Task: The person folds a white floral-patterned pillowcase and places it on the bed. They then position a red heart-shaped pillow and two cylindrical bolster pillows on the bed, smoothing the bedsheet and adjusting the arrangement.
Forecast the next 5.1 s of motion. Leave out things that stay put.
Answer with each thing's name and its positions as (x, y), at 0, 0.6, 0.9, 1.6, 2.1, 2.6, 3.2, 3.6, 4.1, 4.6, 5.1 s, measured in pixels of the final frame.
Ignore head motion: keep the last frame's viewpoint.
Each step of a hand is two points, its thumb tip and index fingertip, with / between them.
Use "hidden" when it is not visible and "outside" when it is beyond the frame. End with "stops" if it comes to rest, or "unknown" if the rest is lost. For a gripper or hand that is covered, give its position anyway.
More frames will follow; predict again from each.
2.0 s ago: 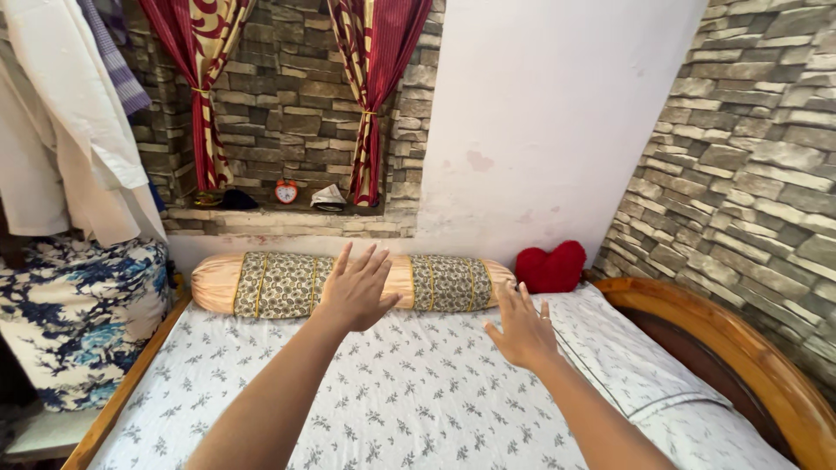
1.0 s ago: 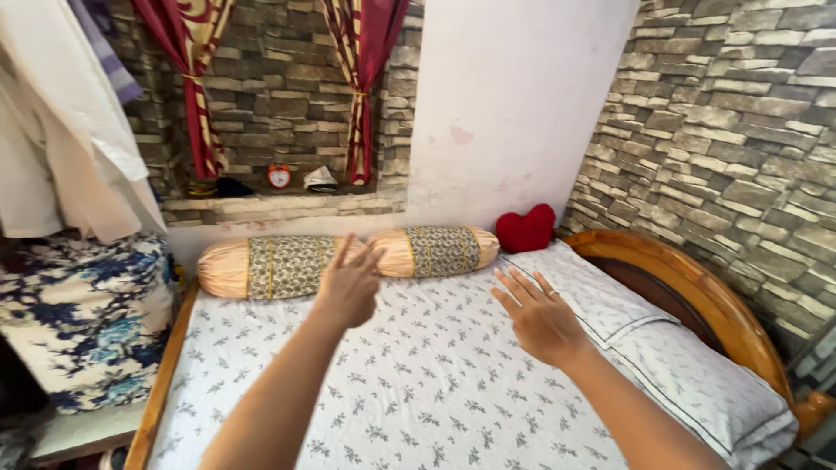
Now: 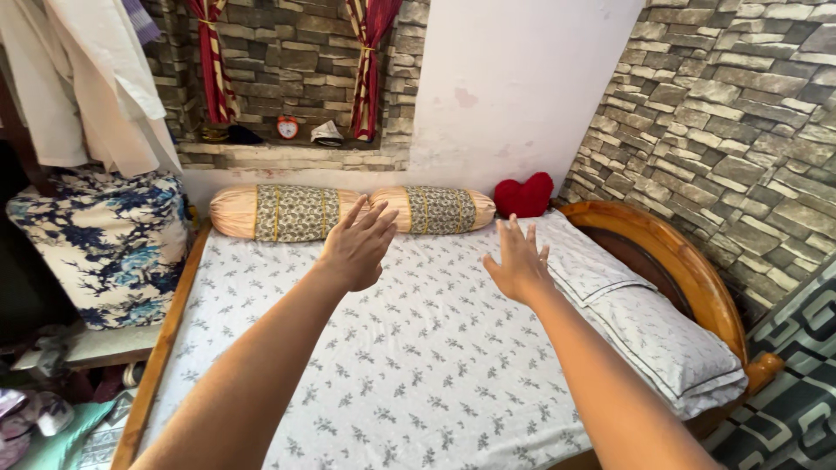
left hand: (375, 262)/(391, 223) (234, 276)/(259, 241) (230, 288)/(243, 237) (250, 285)/(270, 263) (264, 363)/(294, 347) (308, 395)/(323, 374) (311, 399)/(328, 378) (311, 398)/(326, 377) (302, 395)/(318, 375) (261, 367)/(281, 333) (208, 322)/(231, 280)
right hand: (486, 260)/(499, 221) (380, 330)/(375, 291) (365, 346)/(373, 306) (378, 359)/(401, 327) (280, 391)/(304, 372) outside (386, 446)/(416, 444) (356, 457)/(383, 445) outside outside/(339, 464) (230, 389)/(267, 354)

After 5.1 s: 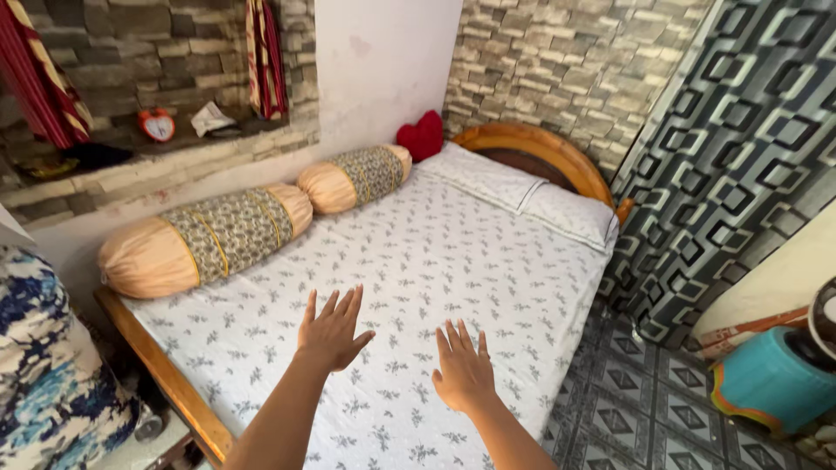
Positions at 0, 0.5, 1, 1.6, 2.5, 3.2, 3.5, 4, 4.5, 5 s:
left hand: (373, 333)/(360, 288) (362, 287)/(356, 250) (378, 285)/(370, 248) (407, 272)/(398, 241) (439, 275)/(429, 240) (456, 270)/(439, 237) (453, 277)/(436, 241) (449, 269)/(431, 236) (446, 277)/(431, 243) (444, 286)/(430, 253)
right hand: (436, 372)/(442, 329) (418, 308)/(429, 267) (407, 281)/(433, 244) (444, 282)/(461, 247) (460, 268)/(467, 239) (485, 262)/(491, 231) (482, 264)/(486, 234) (483, 265)/(487, 236) (486, 275)/(493, 246) (490, 282)/(498, 253)

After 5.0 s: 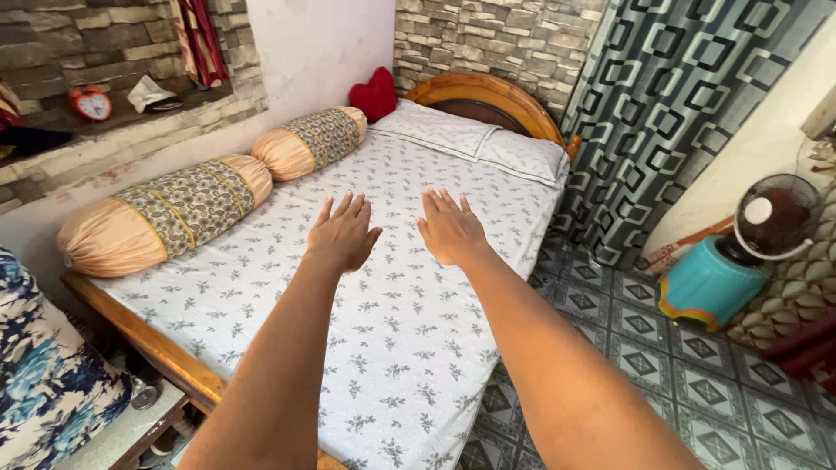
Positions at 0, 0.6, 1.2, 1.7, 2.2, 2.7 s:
left hand: (379, 228)/(365, 201) (417, 220)/(405, 194) (425, 215)/(413, 187) (410, 210)/(397, 182) (392, 207)/(377, 178) (390, 220)/(378, 192)
right hand: (419, 220)/(426, 194) (441, 213)/(450, 188) (444, 209)/(456, 184) (435, 210)/(445, 183) (419, 209)/(427, 181) (419, 217)/(427, 188)

